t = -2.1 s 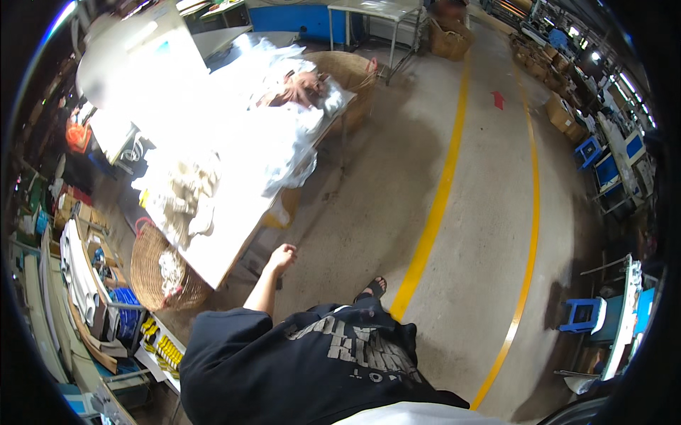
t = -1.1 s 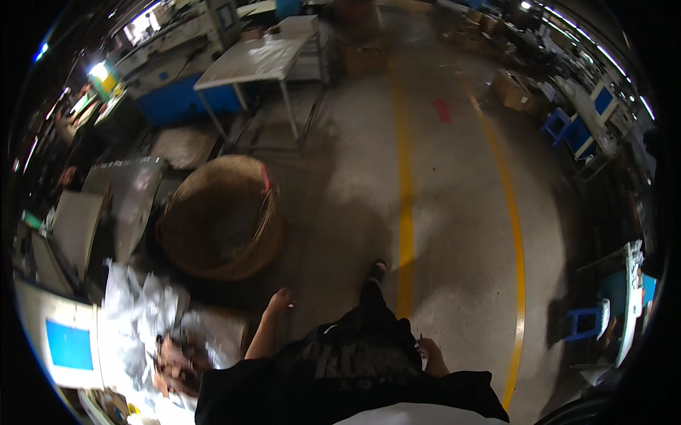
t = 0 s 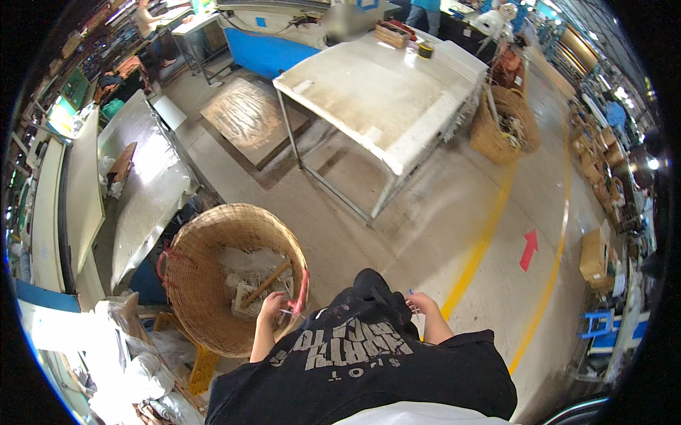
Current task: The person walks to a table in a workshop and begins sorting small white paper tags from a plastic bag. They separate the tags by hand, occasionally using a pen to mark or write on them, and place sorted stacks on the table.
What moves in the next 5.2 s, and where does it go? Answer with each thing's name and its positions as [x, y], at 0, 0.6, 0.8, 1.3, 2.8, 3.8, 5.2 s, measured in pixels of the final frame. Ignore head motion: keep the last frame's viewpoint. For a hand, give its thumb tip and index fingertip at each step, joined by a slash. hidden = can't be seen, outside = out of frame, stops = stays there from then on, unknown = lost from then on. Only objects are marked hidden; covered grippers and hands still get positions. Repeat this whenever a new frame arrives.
blue and clear pen: [411, 296] [336, 178] [309, 163] [278, 131] [193, 66] [168, 75] [119, 99]
left hand: [280, 297]/[285, 293] [275, 258]/[278, 256] [280, 257]/[281, 255] [195, 190]/[198, 187] [137, 110]/[139, 108] [130, 105]/[131, 106] [95, 136]/[99, 139]
right hand: [404, 297]/[402, 301] [333, 182]/[334, 186] [306, 165]/[308, 170] [274, 136]/[276, 141] [191, 69]/[191, 72] [168, 77]/[169, 78] [118, 101]/[120, 102]

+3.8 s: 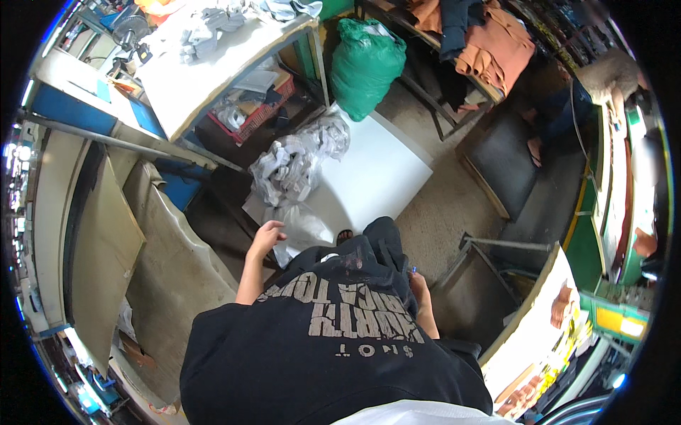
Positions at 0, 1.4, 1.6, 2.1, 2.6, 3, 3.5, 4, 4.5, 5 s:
blue and clear pen: [413, 272] [371, 97] [312, 57] [240, 31] [242, 30] [273, 32] [290, 50] [264, 13] [254, 24] [255, 25]
banded bundle of white cutouts: hidden [252, 46] [252, 46] [252, 46] [252, 40] [274, 52] [280, 74] [278, 66] stops
left hand: [277, 233]/[285, 230] [205, 124]/[213, 132] [207, 125]/[214, 135] [212, 124]/[220, 132] [211, 120]/[219, 129] [211, 119]/[219, 127] [207, 115]/[215, 124] stops
right hand: [406, 275]/[402, 279] [362, 100]/[362, 107] [305, 59]/[303, 68] [231, 20]/[233, 28] [235, 19]/[236, 23] [271, 27]/[267, 36] [279, 52]/[288, 55] [254, 19]/[258, 19] [238, 31]/[257, 28] [242, 32]/[252, 25]

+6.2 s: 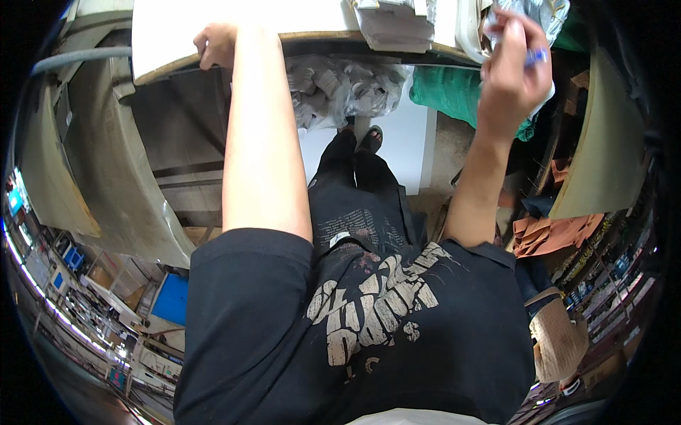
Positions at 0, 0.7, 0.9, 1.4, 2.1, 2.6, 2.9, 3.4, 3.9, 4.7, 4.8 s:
blue and clear pen: [524, 61] [389, 193] [400, 147] [363, 132] [342, 124] [350, 140] [356, 152] [365, 153] [378, 166] [325, 180] [277, 208]
clear plastic bag of white bundles: [317, 93] [317, 93] [317, 93] [317, 93] [269, 91] [267, 103] [265, 119] [272, 124] [289, 139] [227, 284] [202, 337]
left hand: [200, 38]/[207, 48] [292, 199]/[296, 199] [306, 217]/[307, 212] [284, 171]/[285, 166] [274, 98]/[264, 96] [275, 135]/[273, 136] [279, 152]/[278, 155] [281, 146]/[284, 148] [305, 181]/[305, 177] [270, 249]/[271, 245] [245, 277]/[248, 273]
right hand: [503, 26]/[494, 17] [380, 193]/[387, 193] [391, 146]/[399, 149] [350, 123]/[352, 123] [336, 109]/[334, 110] [343, 121]/[349, 129] [344, 135]/[350, 142] [350, 137]/[356, 142] [361, 150]/[367, 156] [311, 191]/[324, 195] [264, 214]/[284, 220]

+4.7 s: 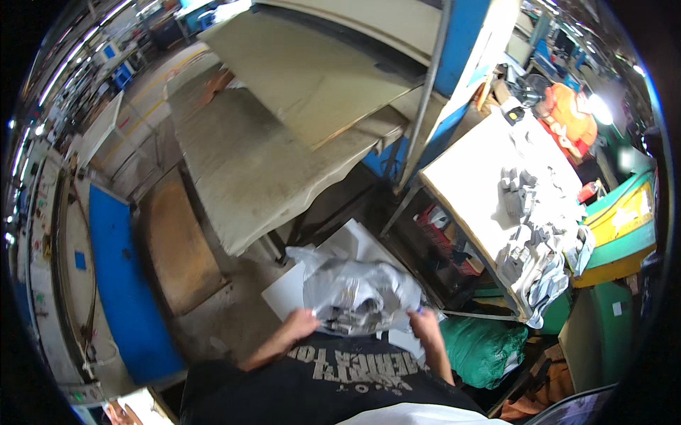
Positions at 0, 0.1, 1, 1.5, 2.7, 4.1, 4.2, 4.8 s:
blue and clear pen: [420, 312] [423, 295] [266, 132] [255, 154] [375, 208] [507, 240] [492, 235] [474, 222]
clear plastic bag of white bundles: [360, 295] [351, 289] [200, 162] [204, 175] [271, 111] stops
small white paper tag: hidden hidden hidden [139, 179] [216, 169] [480, 209] [478, 193] [478, 193]
left hand: [314, 321]/[312, 320] [296, 313]/[293, 314] [154, 135]/[151, 140] [155, 207]/[154, 189] [209, 180]/[208, 164] [458, 210]/[454, 215] [452, 213]/[455, 210] [443, 217]/[457, 209]
right hand: [405, 312]/[408, 321] [409, 292]/[413, 304] [282, 98]/[280, 115] [255, 142]/[253, 144] [378, 194]/[373, 187] [505, 228]/[489, 229] [489, 220]/[481, 225] [473, 207]/[467, 213]

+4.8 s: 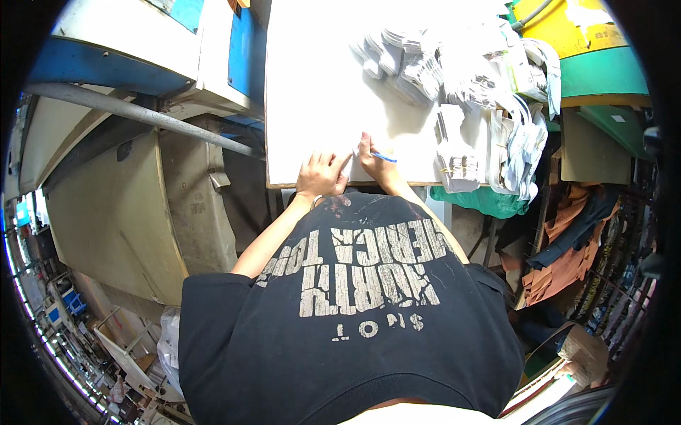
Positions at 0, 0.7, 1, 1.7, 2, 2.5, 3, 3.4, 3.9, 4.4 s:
blue and clear pen: [378, 155] [382, 155] [383, 155] [394, 126] [386, 133] stops
banded bundle of white cutouts: [421, 76] [421, 76] [421, 76] [421, 76] [421, 76] [423, 82] [429, 113] [339, 175] [299, 239] [339, 283]
thick banded bundle of white cutouts: [470, 83] [470, 83] [470, 83] [470, 83] [470, 83] [470, 83] [470, 83] [470, 83] [470, 83] [456, 75]
left hand: [341, 173]/[347, 152] [344, 175]/[351, 153] [342, 175]/[350, 154] [343, 175]/[348, 155] [341, 173]/[347, 154] [341, 172]/[348, 153] [337, 169]/[344, 153] [262, 132]/[313, 117] [250, 227]/[266, 176] [294, 282]/[295, 241]
right hand: [361, 135]/[361, 143] [367, 135]/[366, 143] [369, 134]/[367, 142] [395, 128]/[409, 118] [403, 84]/[439, 56] [409, 92]/[445, 69] [445, 106]/[445, 98] [337, 219]/[358, 133] [446, 92]/[482, 67] [441, 84]/[469, 53]

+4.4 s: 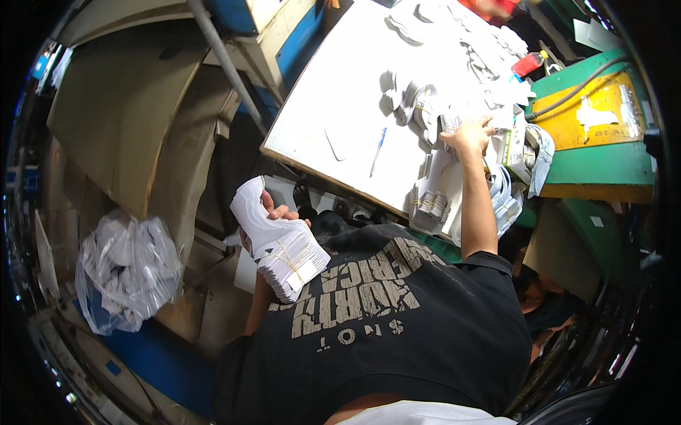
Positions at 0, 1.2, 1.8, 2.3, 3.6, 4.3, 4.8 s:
banded bundle of white cutouts: [281, 249] [294, 266] [287, 269] [292, 259] [298, 255] [279, 279] [181, 346]
thick banded bundle of white cutouts: [458, 127] [310, 209] [306, 210] [326, 203] [332, 206] [289, 229] [157, 286]
small white paper tag: [337, 142] hidden [331, 141] [426, 201] hidden hidden hidden
left hand: [242, 229]/[263, 192] [272, 210]/[278, 201] [250, 215]/[255, 205] [248, 203]/[255, 195] [258, 203]/[265, 195] [269, 247]/[273, 237] [166, 338]/[163, 334]
right hand: [443, 138]/[478, 122] [315, 204]/[312, 165] [333, 151]/[345, 136] [417, 212]/[434, 186] [434, 231]/[449, 205] [338, 197]/[296, 186] [203, 241]/[182, 239]

